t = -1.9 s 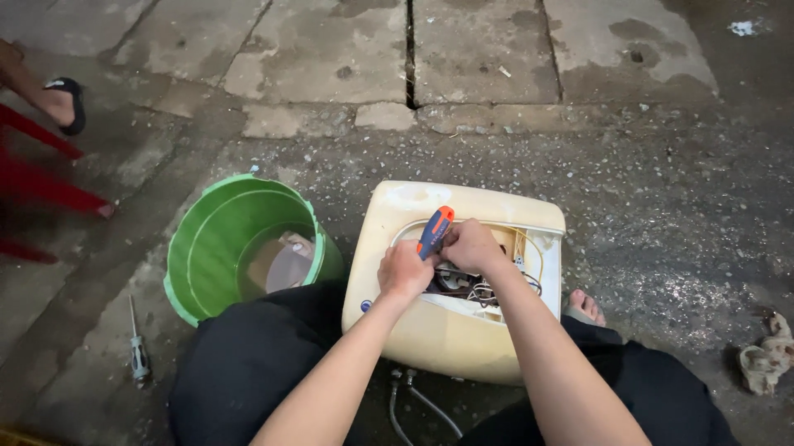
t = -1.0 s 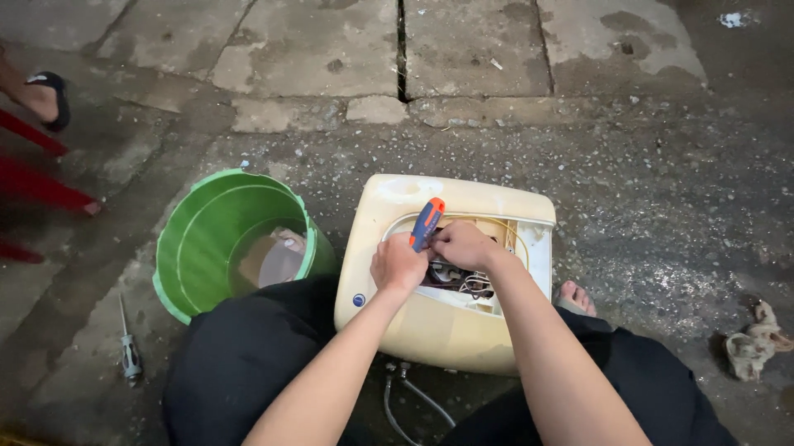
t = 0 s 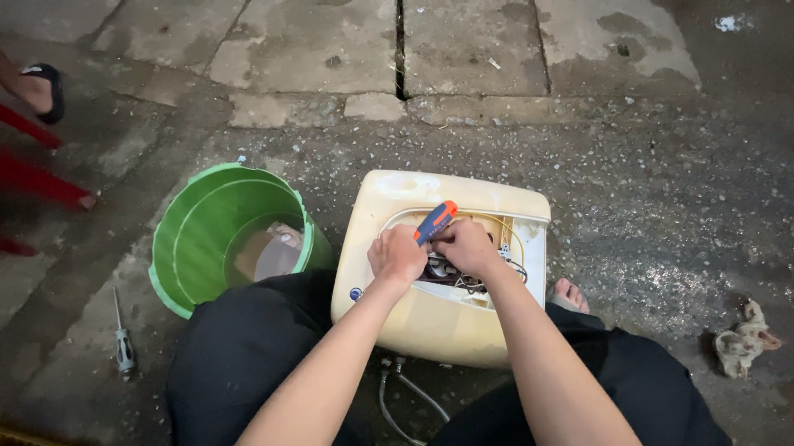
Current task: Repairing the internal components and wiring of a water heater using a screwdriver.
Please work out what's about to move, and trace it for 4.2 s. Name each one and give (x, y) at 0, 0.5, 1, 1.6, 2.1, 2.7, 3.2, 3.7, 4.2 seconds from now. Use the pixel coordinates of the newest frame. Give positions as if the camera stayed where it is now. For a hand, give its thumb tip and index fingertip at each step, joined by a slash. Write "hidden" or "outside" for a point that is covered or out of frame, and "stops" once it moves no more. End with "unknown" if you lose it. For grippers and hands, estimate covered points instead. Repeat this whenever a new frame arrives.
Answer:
orange and blue screwdriver: (433, 224) (433, 229) (432, 226) (424, 221) (389, 182) (408, 199) (412, 198) (439, 215) (452, 216)
left hand: (423, 245)/(421, 253) (418, 244)/(418, 255) (419, 245)/(418, 254) (424, 240)/(422, 242) (406, 183)/(396, 198) (431, 203)/(416, 213) (431, 209)/(423, 210) (444, 235)/(440, 222) (452, 246)/(444, 222)
right hand: (436, 250)/(432, 243) (439, 253)/(436, 249) (433, 255)/(434, 246) (434, 255)/(433, 249) (433, 253)/(434, 251) (434, 255)/(431, 251) (435, 255)/(434, 251) (470, 224)/(453, 189) (444, 210)/(455, 184)

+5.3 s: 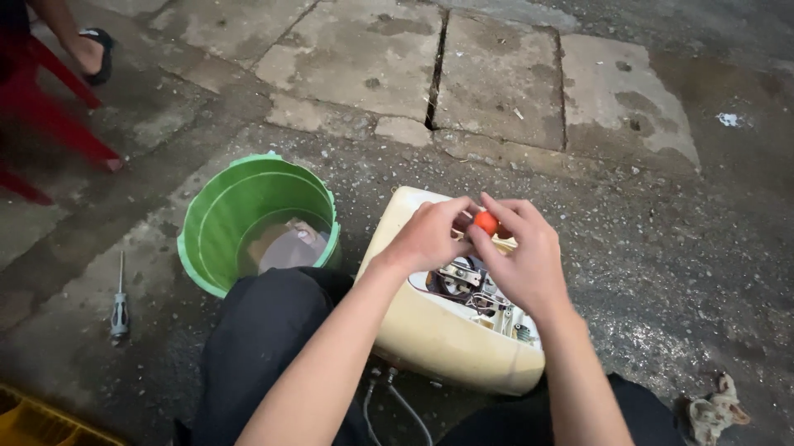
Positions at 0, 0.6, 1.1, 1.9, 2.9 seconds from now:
orange and blue screwdriver: (479, 228) (479, 230) (475, 226) (474, 227) (462, 227)
left hand: (474, 248)/(480, 221) (482, 259)/(486, 213) (478, 245)/(483, 216) (467, 239)/(466, 226) (434, 267)/(434, 265)
right hand: (471, 230)/(479, 198) (465, 236)/(485, 211) (464, 235)/(483, 215) (460, 235)/(474, 211) (458, 228)/(463, 200)

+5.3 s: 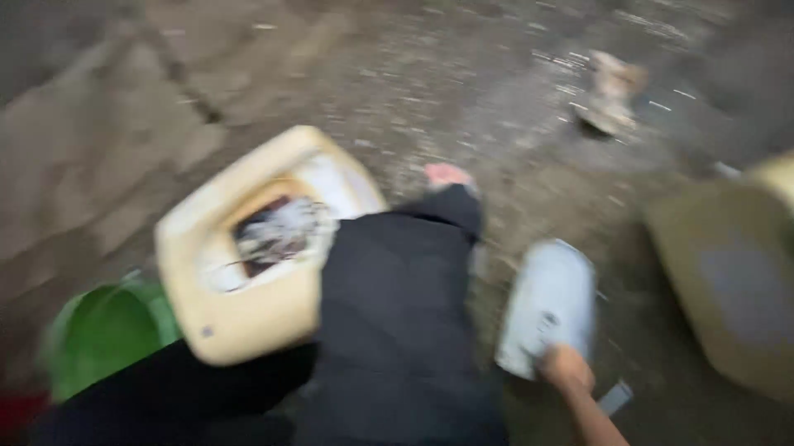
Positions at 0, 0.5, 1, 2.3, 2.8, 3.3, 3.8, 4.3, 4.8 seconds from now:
orange and blue screwdriver: hidden hidden (190, 243) (151, 261) (146, 259) (144, 258) (148, 254) stops

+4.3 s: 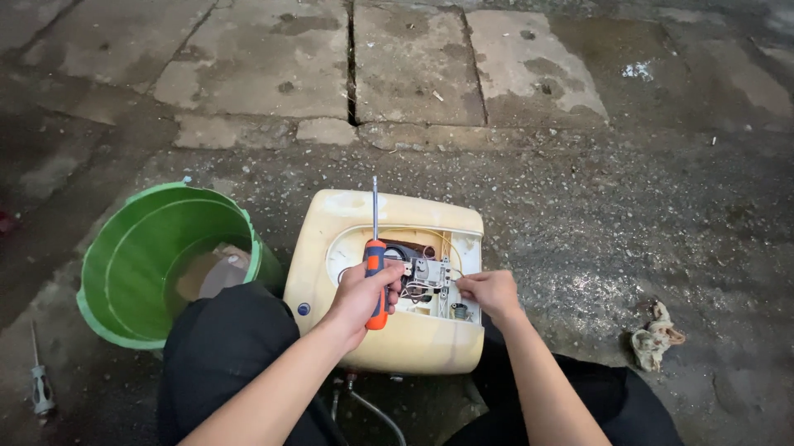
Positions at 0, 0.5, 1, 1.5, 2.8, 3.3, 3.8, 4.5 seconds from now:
orange and blue screwdriver: (375, 254) (376, 252) (378, 249) (399, 246) (398, 241) (397, 242) (396, 240) (405, 247)
left hand: (404, 266)/(402, 270) (403, 265)/(401, 268) (405, 266)/(403, 269) (417, 274)/(414, 273) (420, 259)/(418, 262) (418, 262)/(418, 263) (415, 262)/(416, 265) (417, 264)/(417, 272)

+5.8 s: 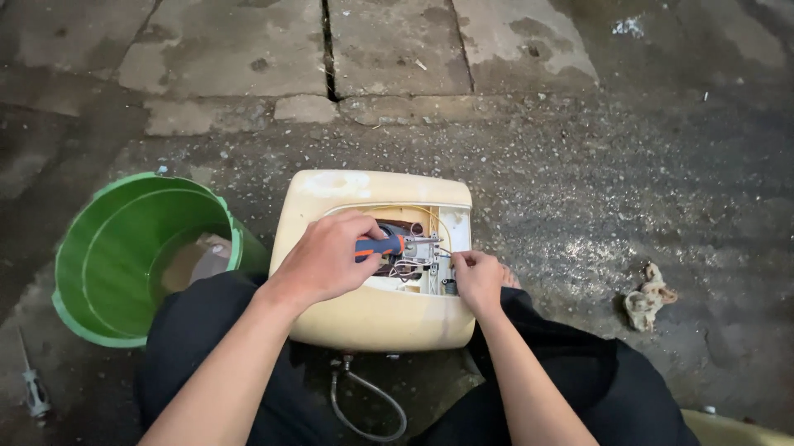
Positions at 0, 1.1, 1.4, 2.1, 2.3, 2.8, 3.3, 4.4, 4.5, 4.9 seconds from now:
orange and blue screwdriver: (387, 245) hidden hidden (440, 231) (452, 234) (459, 219) (442, 236) (439, 232) (441, 237) (463, 212)
left hand: (373, 256)/(378, 244) (461, 220)/(456, 216) (463, 204)/(461, 198) (465, 199)/(445, 181) (467, 211)/(472, 192) (469, 221)/(466, 189) (459, 209)/(450, 184) (452, 210)/(455, 187) (458, 207)/(452, 185) (475, 215)/(464, 197)
right hand: (457, 258)/(454, 261) (434, 259)/(445, 260) (447, 259)/(445, 258) (450, 264)/(441, 259) (445, 259)/(444, 258) (431, 258)/(445, 257) (430, 258)/(442, 256) (436, 265)/(442, 254) (439, 262)/(443, 254) (444, 261)/(442, 256)

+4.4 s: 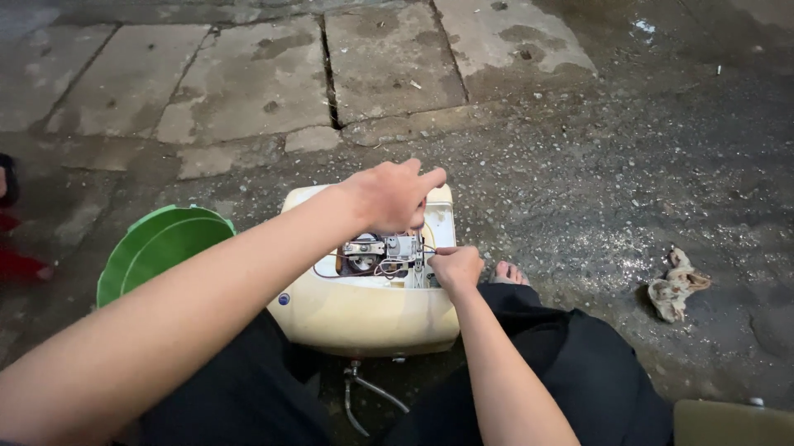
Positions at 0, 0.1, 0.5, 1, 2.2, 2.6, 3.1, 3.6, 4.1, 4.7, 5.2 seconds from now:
orange and blue screwdriver: (416, 225) (417, 229) (430, 202) (418, 223) (421, 223) (427, 209) (428, 216) (420, 220) (411, 224) (425, 217) hidden
left hand: (423, 203)/(425, 182) (427, 199)/(422, 181) (438, 202)/(432, 189) (437, 186)/(429, 182) (416, 212)/(436, 208) (437, 211)/(452, 191) (421, 217)/(447, 202) (435, 204)/(448, 174) (424, 188)/(427, 165) (430, 221)/(434, 189) (445, 211)/(413, 183)

